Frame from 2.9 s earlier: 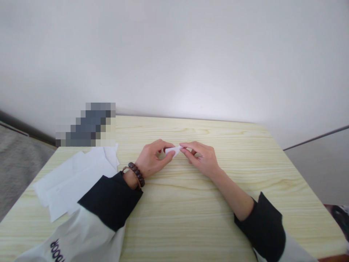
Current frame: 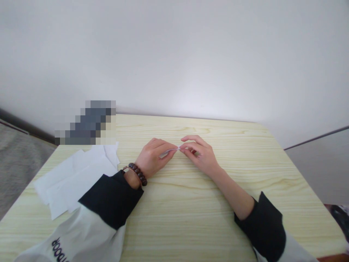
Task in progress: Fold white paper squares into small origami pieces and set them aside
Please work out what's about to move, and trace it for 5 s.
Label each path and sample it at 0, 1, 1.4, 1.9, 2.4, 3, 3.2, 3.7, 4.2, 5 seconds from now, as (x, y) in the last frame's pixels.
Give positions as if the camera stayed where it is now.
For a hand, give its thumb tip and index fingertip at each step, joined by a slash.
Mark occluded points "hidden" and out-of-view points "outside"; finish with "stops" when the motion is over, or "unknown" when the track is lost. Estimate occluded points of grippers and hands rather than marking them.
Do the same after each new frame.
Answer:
left hand: (175, 150)/(178, 150) (173, 147)/(176, 144) (173, 147)/(175, 143) (175, 149)/(177, 149) (177, 149)/(176, 152) stops
right hand: (184, 150)/(180, 150) (187, 146)/(184, 148) (189, 144)/(185, 144) (183, 149)/(183, 148) (184, 153)/(179, 150) (182, 151)/(181, 156) (181, 152)/(181, 155) (180, 154)/(180, 155) (184, 149)/(180, 153) (181, 153)/(180, 156)

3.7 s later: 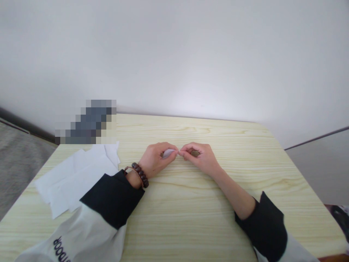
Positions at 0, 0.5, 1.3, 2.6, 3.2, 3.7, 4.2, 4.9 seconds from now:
small folded white paper: (172, 152) (175, 152) (172, 151) (181, 145) stops
left hand: (177, 152)/(178, 153) (177, 151)/(179, 152) (178, 151)/(178, 153) (175, 144)/(174, 143) (174, 144)/(173, 143) (176, 148)/(176, 148) stops
right hand: (180, 153)/(180, 154) (184, 148)/(181, 153) (181, 153)/(180, 156) (186, 149)/(184, 148) (185, 150)/(183, 149) (186, 149)/(182, 149) (185, 149)/(182, 149) (185, 148)/(185, 146)

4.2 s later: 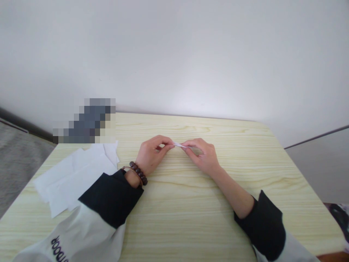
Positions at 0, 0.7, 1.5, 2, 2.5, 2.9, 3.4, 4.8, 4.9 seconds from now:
right hand: (185, 148)/(182, 148) (184, 147)/(184, 145) (184, 148)/(182, 146) (183, 148)/(180, 146) (195, 135)/(185, 139) (188, 141)/(184, 143) (187, 142)/(183, 145) (185, 144)/(181, 147) (185, 144)/(181, 148)

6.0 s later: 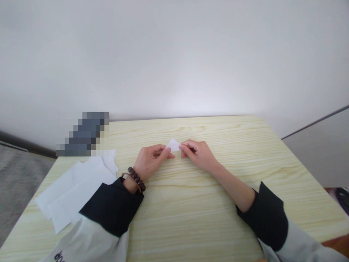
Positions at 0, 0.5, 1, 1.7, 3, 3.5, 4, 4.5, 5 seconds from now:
small folded white paper: (173, 146) (172, 145) (173, 147) (172, 147) (177, 150) (179, 154) (180, 156) (180, 155) (178, 151)
left hand: (173, 150)/(174, 154) (174, 149)/(173, 145) (176, 153)/(174, 140) (174, 152)/(174, 142) (173, 152)/(174, 146) (174, 154)/(175, 151) (174, 156)/(175, 154) (175, 155)/(175, 154) (178, 159)/(178, 145)
right hand: (180, 148)/(181, 156) (180, 147)/(181, 155) (181, 148)/(183, 158) (177, 154)/(182, 159) (181, 151)/(181, 155) (180, 155)/(186, 158) (179, 157)/(185, 162) (180, 154)/(181, 152) (181, 152)/(181, 150)

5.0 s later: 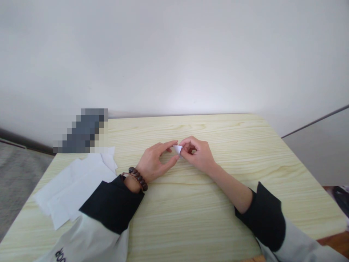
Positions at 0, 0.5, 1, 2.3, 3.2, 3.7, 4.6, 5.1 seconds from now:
left hand: (177, 157)/(178, 143) (173, 156)/(177, 142) (165, 146)/(172, 138) (176, 148)/(180, 152) (175, 146)/(180, 148) (179, 159)/(177, 142) (176, 154)/(181, 149) (174, 152)/(177, 149)
right hand: (180, 150)/(180, 148) (179, 150)/(176, 147) (183, 149)/(173, 148) (178, 151)/(175, 150) (181, 146)/(183, 146) (181, 148)/(182, 139) (182, 142)/(184, 139) (182, 144)/(187, 143)

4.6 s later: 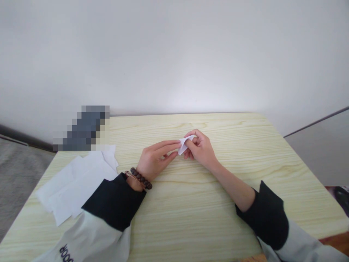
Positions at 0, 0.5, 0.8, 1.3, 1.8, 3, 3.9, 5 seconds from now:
small folded white paper: (184, 144) (182, 143) (182, 144) (181, 143) (180, 144) (178, 150) (174, 147) (174, 146)
left hand: (177, 152)/(183, 147) (175, 150)/(178, 148) (176, 151)/(176, 147) (175, 148)/(172, 145) (174, 147)/(173, 144) (174, 153)/(176, 146) (174, 148)/(172, 145) (175, 150)/(174, 137)
right hand: (184, 140)/(186, 138) (183, 142)/(188, 141) (183, 142)/(188, 141) (182, 141)/(188, 146) (181, 141)/(186, 145) (176, 150)/(177, 141) (178, 147)/(176, 143) (183, 147)/(174, 145)

